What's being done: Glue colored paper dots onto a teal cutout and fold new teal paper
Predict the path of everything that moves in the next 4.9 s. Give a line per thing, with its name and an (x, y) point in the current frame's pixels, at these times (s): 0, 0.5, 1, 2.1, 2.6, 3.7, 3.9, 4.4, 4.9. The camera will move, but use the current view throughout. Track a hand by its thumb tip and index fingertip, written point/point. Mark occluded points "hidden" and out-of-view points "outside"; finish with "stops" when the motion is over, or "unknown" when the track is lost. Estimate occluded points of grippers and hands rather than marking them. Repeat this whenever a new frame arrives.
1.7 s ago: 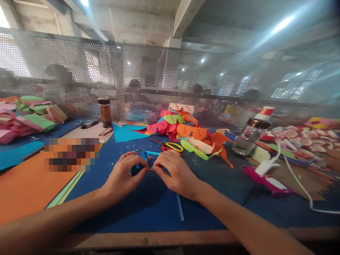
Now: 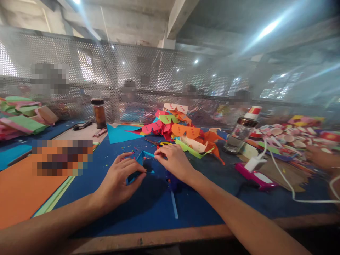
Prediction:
teal paper glasses with yellow dots: (140, 159) (133, 188) (131, 187) (128, 193) (129, 199) (134, 202) (134, 202) (130, 204) (127, 205)
left hand: (145, 171)/(145, 175) (138, 157)/(142, 154) (138, 153)/(139, 154) (136, 155)/(136, 158) (136, 156)/(135, 161) (137, 158)/(137, 164) stops
right hand: (155, 156)/(155, 157) (151, 157)/(152, 158) (141, 152)/(143, 153) (141, 153)/(140, 155) (140, 156)/(138, 156) (141, 159)/(138, 159) (141, 161)/(137, 159) (142, 160)/(137, 157) (139, 158)/(139, 158)

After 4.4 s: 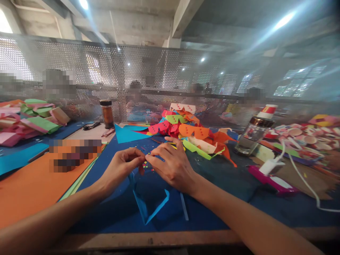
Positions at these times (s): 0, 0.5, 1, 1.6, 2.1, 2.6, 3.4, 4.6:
right hand: (151, 160)/(146, 158) (149, 159)/(149, 158) (149, 160)/(148, 161) (149, 157)/(150, 162) (147, 160)/(148, 159) (147, 160)/(150, 161) (148, 158)/(151, 161) (152, 153)/(151, 158)

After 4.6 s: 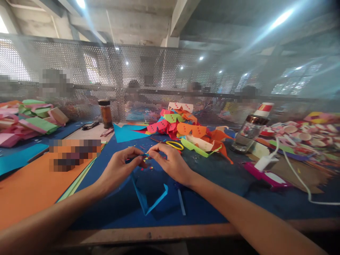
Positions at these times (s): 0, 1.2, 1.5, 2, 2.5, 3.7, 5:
teal paper glasses with yellow dots: (141, 196) (141, 173) (141, 170) (141, 165) (142, 165) (144, 170) (146, 166)
left hand: (144, 156)/(146, 159) (134, 149)/(133, 145) (132, 149)/(131, 145) (132, 149)/(131, 146) (132, 150)/(132, 147) (135, 153)/(137, 155) (143, 153)/(139, 163)
right hand: (150, 151)/(149, 156) (162, 137)/(160, 139) (159, 140)/(159, 143) (156, 166)/(157, 167) (158, 159)/(158, 162) (159, 158)/(160, 163) (161, 155)/(162, 161)

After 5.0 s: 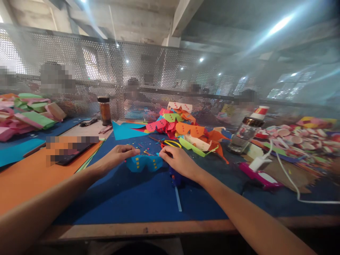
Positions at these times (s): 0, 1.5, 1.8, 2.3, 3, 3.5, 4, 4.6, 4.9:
teal paper glasses with yellow dots: (145, 163) (142, 163) (142, 163) (141, 166) (139, 166) (137, 168) stops
left hand: (142, 150)/(137, 160) (141, 157)/(139, 158) (141, 157)/(139, 158) (141, 160)/(137, 161) (138, 159)/(135, 159) stops
right hand: (160, 153)/(161, 159) (161, 153)/(156, 154) (161, 152)/(157, 154) (162, 154)/(157, 154) (161, 157)/(160, 158) (160, 163)/(160, 165) (159, 158)/(162, 163) (158, 162)/(162, 168) (158, 159)/(160, 163)

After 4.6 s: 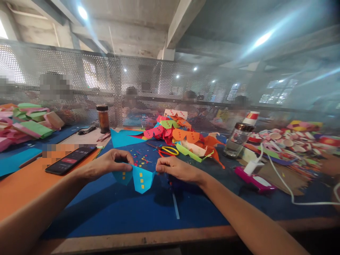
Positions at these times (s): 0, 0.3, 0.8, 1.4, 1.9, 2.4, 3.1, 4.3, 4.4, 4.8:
teal paper glasses with yellow dots: (133, 176) (134, 174) (137, 168) (139, 166) (140, 167) (152, 145) (187, 130) (186, 134) stops
left hand: (134, 168)/(132, 167) (134, 167)/(132, 167) (136, 163)/(133, 164) (138, 163)/(136, 165) (138, 156)/(140, 159) unknown
right hand: (154, 168)/(159, 174) (154, 165)/(157, 169) (160, 151)/(158, 154) (154, 162)/(152, 161) (155, 159)/(156, 162) (170, 142)/(170, 145) (202, 128)/(200, 130) (198, 133)/(196, 134) (198, 133)/(195, 133) (202, 132)/(198, 131)

